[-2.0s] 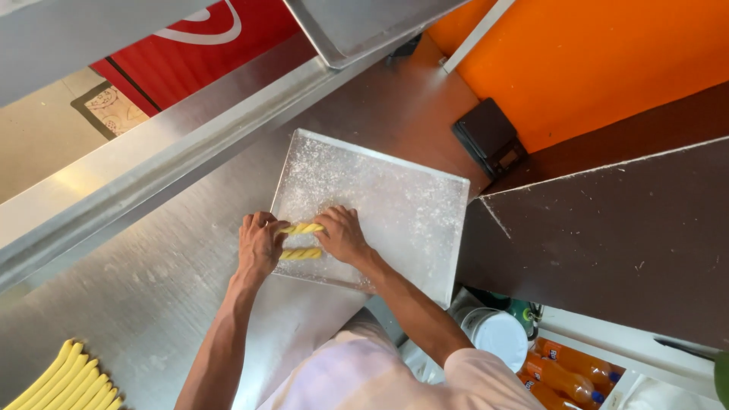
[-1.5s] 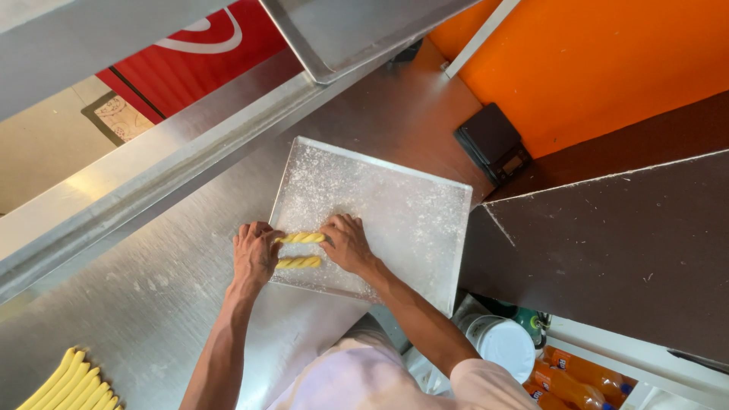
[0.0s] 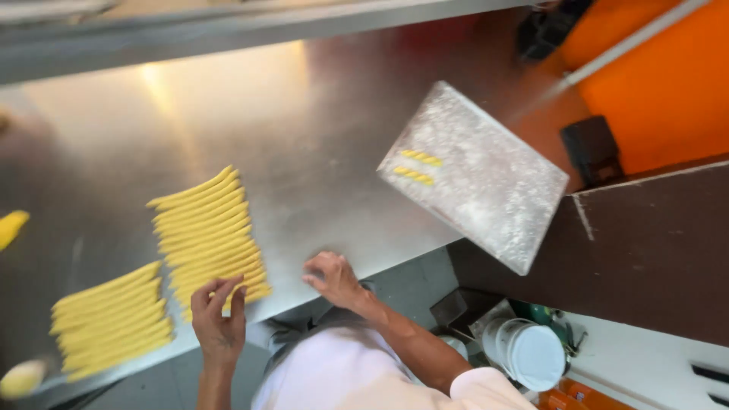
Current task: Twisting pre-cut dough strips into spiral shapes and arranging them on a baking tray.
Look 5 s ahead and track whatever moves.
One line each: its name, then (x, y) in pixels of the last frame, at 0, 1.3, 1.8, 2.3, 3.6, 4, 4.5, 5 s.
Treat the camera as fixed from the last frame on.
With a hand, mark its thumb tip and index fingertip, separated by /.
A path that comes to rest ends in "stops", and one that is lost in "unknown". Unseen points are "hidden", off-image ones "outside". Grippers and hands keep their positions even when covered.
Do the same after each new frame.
yellow dough strip: (237, 302) (325, 207) (324, 227) (338, 253) (305, 220) (306, 217) (309, 215) (333, 246)
left hand: (241, 288)/(240, 277) (316, 218)/(312, 212) (306, 236)/(306, 231) (296, 261)/(294, 252) (285, 249)/(282, 242) (284, 248)/(282, 240) (282, 250)/(281, 247) (293, 278)/(296, 275)
right hand: (304, 278)/(306, 269) (336, 172)/(331, 159) (331, 193)/(337, 171) (383, 252)/(380, 242) (322, 192)/(318, 169) (324, 184)/(320, 166) (298, 157)/(297, 138) (364, 257)/(378, 230)

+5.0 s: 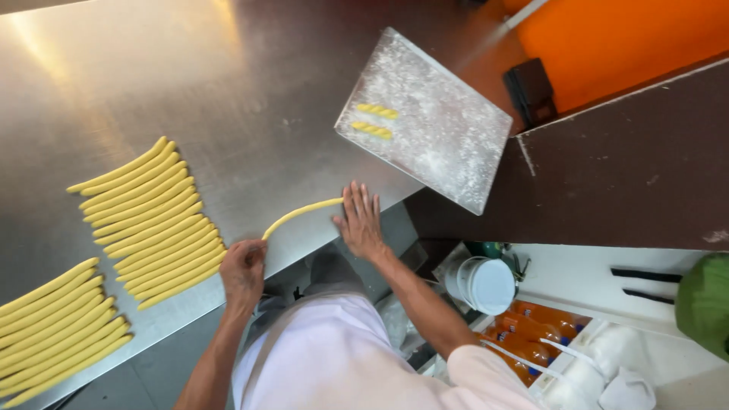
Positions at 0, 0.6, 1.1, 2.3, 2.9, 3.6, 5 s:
yellow dough strip: (300, 211) (326, 216) (326, 222) hidden (310, 194) (304, 200) (305, 201)
left hand: (263, 250)/(266, 246) (350, 241)/(353, 233) (350, 243)/(356, 236) (346, 190)/(350, 189) (284, 200)/(283, 199) (281, 206)/(278, 207) (274, 203)/(273, 211)
right hand: (334, 218)/(345, 189) (360, 222)/(358, 219) (358, 235)/(349, 220) (344, 211)/(340, 177) (322, 199)/(313, 182) (324, 199)/(313, 179) (345, 192)/(346, 192)

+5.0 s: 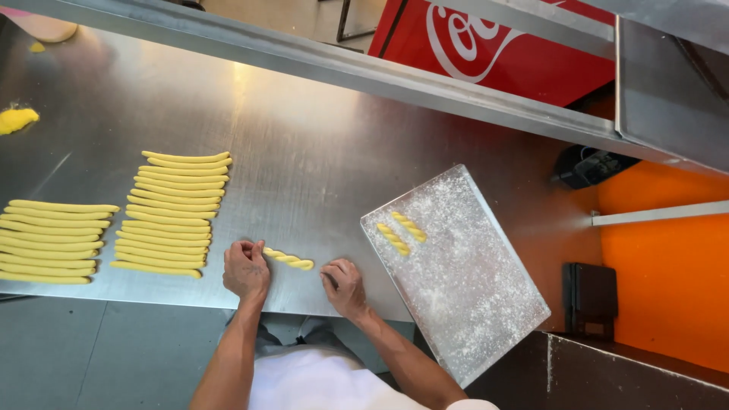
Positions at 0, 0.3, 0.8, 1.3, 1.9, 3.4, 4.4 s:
yellow dough strip: (288, 259) (283, 259) (283, 259) (276, 263) (279, 262) (291, 245) (393, 236)
left hand: (259, 243)/(253, 250) (245, 261)/(251, 247) (246, 259)/(257, 243) (233, 273)/(256, 256) (252, 261)/(259, 256) (272, 251)/(278, 243) (374, 232)/(379, 228)
right hand: (322, 273)/(322, 273) (319, 270)/(317, 270) (307, 281)/(308, 280) (306, 286)/(308, 285) (296, 274)/(300, 263) (305, 252)/(306, 241) (397, 249)/(403, 243)

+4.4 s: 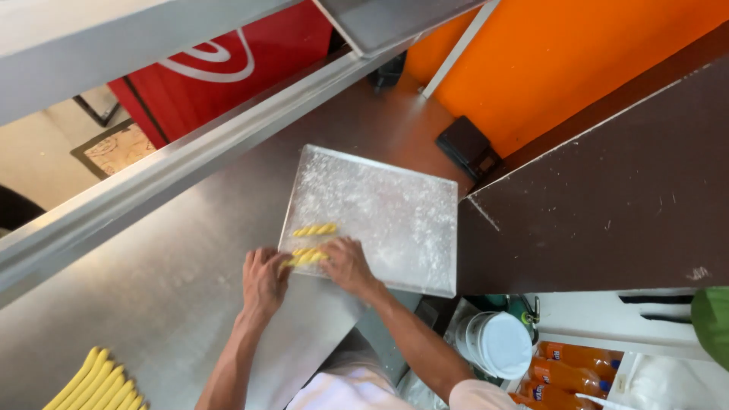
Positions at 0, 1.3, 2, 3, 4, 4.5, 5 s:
yellow dough strip: (306, 256) (323, 201) (325, 201) (322, 205) stops
left hand: (290, 268)/(290, 262) (303, 214)/(303, 202) (301, 233)/(303, 224) (307, 211)/(307, 206) (300, 233)/(304, 224) (279, 248)/(279, 235) outside
right hand: (319, 262)/(319, 252) (342, 210)/(338, 199) (336, 229)/(336, 216) (340, 209)/(337, 200) (341, 229)/(337, 218) (342, 240)/(340, 229) outside

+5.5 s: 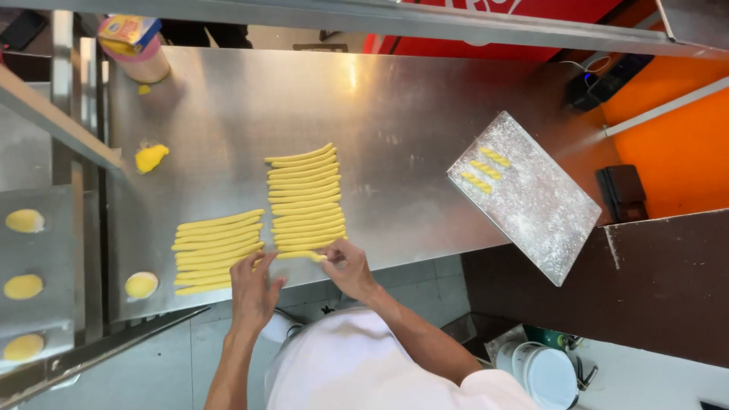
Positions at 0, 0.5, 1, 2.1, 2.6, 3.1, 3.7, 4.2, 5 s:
yellow dough strip: (298, 255) (405, 174) (393, 199) (397, 165) (404, 193) (431, 222) (450, 218) (458, 216) (438, 207)
left hand: (284, 279)/(276, 254) (388, 199)/(387, 189) (376, 212)/(373, 210) (375, 191)/(370, 188) (378, 217)/(376, 213) (396, 262)/(403, 261) (458, 243)/(463, 240) (447, 212)/(448, 212) (410, 210)/(404, 213)
right hand: (323, 262)/(330, 258) (432, 168)/(426, 156) (399, 176)/(406, 154) (400, 136)/(397, 132) (417, 174)/(423, 155) (463, 224)/(457, 220) (456, 240)/(453, 228) (455, 242)/(456, 233) (442, 214)/(440, 194)

